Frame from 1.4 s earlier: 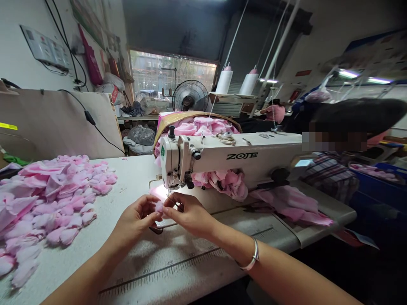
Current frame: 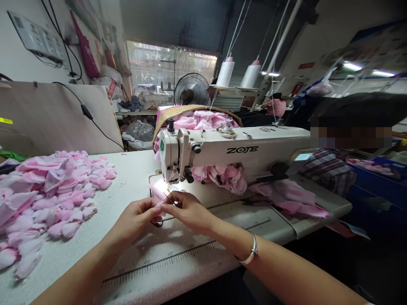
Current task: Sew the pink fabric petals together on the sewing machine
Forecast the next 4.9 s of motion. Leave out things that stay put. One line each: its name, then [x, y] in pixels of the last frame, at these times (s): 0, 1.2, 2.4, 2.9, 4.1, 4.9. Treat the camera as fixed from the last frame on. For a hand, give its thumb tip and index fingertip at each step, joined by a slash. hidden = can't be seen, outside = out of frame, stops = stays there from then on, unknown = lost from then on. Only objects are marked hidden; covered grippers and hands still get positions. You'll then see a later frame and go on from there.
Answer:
small pink fabric petal: [160, 204] [163, 203] [172, 199] stops
larger pink fabric piece: [157, 189] [157, 189] [165, 191] [165, 190] [167, 191] [162, 190]
metal tweezers: [172, 199] [179, 205] [185, 196] [179, 196] hidden hidden
left hand: [166, 206]/[162, 214] [163, 204]/[157, 212] [166, 198]/[163, 202] [169, 199]/[167, 199] [171, 201]/[174, 200] [170, 205]/[175, 202]
right hand: [161, 205]/[166, 210] [172, 208]/[167, 206] [189, 197]/[190, 201] [180, 195]/[183, 197] [178, 191]/[179, 192] [181, 189]/[180, 192]

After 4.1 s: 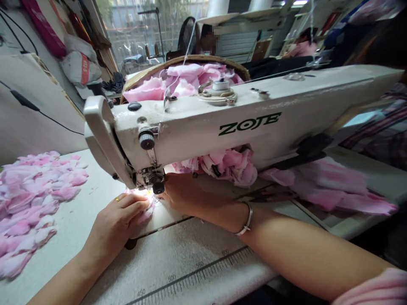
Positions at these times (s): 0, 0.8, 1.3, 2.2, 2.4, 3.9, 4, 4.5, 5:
larger pink fabric piece: [140, 197] [134, 196] [132, 196] [131, 197] [131, 196] [132, 194] [131, 193] [132, 194] [141, 195]
left hand: [145, 210]/[151, 206] [145, 215]/[155, 207] [143, 213]/[155, 206] [145, 214]/[155, 209] [145, 215]/[156, 208] [144, 212]/[154, 202] [145, 209]/[153, 203] [146, 203]/[145, 206] [146, 200]/[144, 200]
right hand: [159, 192]/[161, 192] [162, 189]/[162, 192] [171, 190]/[171, 193] [168, 190]/[166, 196] [168, 189]/[165, 197] [171, 190]/[165, 193] [173, 189]/[164, 191] [168, 187]/[163, 190] [174, 190]/[170, 193]

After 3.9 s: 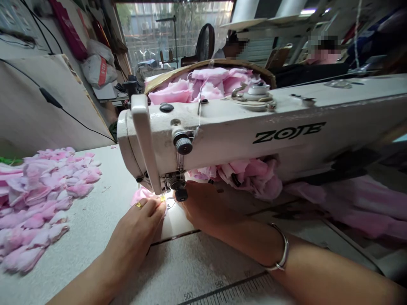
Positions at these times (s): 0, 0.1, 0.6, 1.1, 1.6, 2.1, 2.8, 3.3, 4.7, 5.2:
larger pink fabric piece: [145, 197] [145, 196] [145, 197] [154, 199] [156, 199] [154, 198] [144, 197] [143, 197] [150, 197] [150, 199]
left hand: [156, 217]/[167, 208] [158, 214]/[166, 209] [160, 208]/[158, 211] [160, 205]/[157, 204] [158, 203]/[157, 202] [162, 216]/[166, 208] [159, 220]/[171, 211] [157, 220]/[168, 208] [155, 210]/[153, 215] [151, 211]/[157, 213]
right hand: [186, 196]/[178, 198] [187, 196]/[177, 196] [182, 193]/[177, 196] [189, 197]/[185, 200] [184, 203]/[182, 208] [185, 200]/[184, 202] [183, 200]/[182, 204] unknown

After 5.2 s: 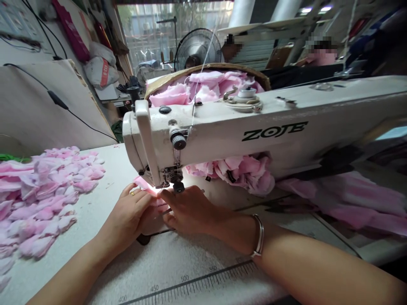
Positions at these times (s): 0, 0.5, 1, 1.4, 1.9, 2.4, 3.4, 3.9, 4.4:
larger pink fabric piece: [151, 193] [155, 198] [158, 198] [160, 199] [160, 200] [149, 192] [147, 190] stops
left hand: [152, 204]/[158, 206] [152, 198]/[154, 194] [156, 206]/[159, 206] [160, 201]/[166, 198] [158, 207]/[166, 197] [157, 211]/[169, 197] [156, 210]/[168, 199] stops
right hand: [168, 207]/[162, 197] [174, 215]/[166, 212] [178, 214]/[165, 214] [179, 223]/[167, 216] [176, 223]/[165, 215] [173, 222]/[171, 217] [187, 194]/[182, 198] unknown

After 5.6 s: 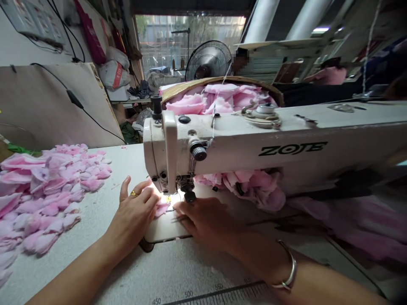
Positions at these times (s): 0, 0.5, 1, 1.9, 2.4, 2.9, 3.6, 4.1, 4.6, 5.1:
small pink fabric petal: hidden hidden hidden [95, 252] [152, 228] [155, 227] [158, 228] [169, 215] [173, 208] [169, 208]
metal tweezers: [181, 218] [179, 230] [178, 226] [169, 217] [176, 224] [178, 221] [177, 224] [185, 215] [189, 208] [184, 206]
left hand: [155, 200]/[158, 204] [158, 197]/[161, 200] [105, 195]/[107, 199] [95, 246]/[102, 247] [152, 221]/[156, 215] [155, 224]/[159, 220] [156, 224]/[160, 220] [153, 218]/[165, 214] [159, 203]/[159, 203] [157, 204]/[157, 207]
right hand: [182, 215]/[179, 213] [184, 229]/[167, 227] [180, 224]/[163, 219] [172, 222]/[169, 215] [171, 229]/[168, 230] [174, 224]/[172, 225] [173, 225]/[170, 227] [186, 220]/[186, 218] [193, 213]/[192, 214] [186, 214]/[198, 226]

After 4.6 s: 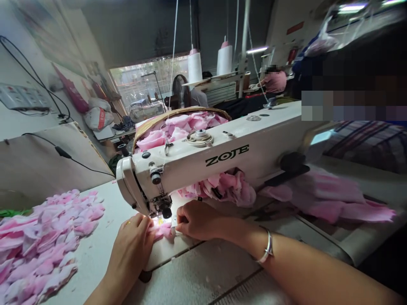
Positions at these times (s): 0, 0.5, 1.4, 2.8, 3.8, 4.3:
larger pink fabric piece: [155, 226] [153, 228] [153, 226] [146, 223] [144, 221] [145, 225]
metal tweezers: [177, 225] [171, 225] hidden [166, 229] stops
left hand: [151, 229]/[151, 230] [150, 231]/[150, 234] [154, 233]/[156, 235] [150, 242]/[162, 232] [154, 236]/[161, 231] [154, 244]/[164, 232]
right hand: [181, 229]/[182, 231] [175, 232]/[186, 241] [168, 227]/[174, 232] [171, 226]/[178, 236] [172, 230]/[182, 231] [172, 228]/[177, 231]

